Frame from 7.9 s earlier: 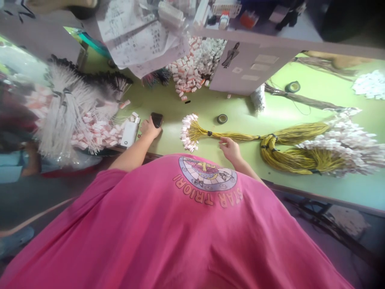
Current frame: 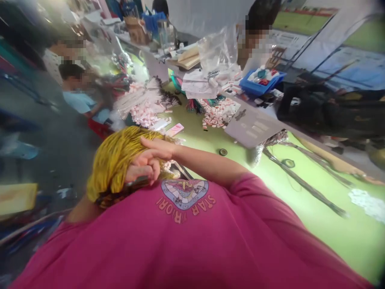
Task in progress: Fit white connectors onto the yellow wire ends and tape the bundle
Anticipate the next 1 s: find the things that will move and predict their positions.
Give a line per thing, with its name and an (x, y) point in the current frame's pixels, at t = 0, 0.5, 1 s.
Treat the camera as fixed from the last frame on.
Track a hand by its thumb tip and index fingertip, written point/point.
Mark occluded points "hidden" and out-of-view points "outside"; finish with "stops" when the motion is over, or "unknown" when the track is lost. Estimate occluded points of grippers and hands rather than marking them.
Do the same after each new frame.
yellow wire bundle with white connectors: (120, 161) (94, 137) (101, 124)
left hand: (154, 168)/(168, 160) (104, 124)/(106, 119) (115, 122)/(118, 123)

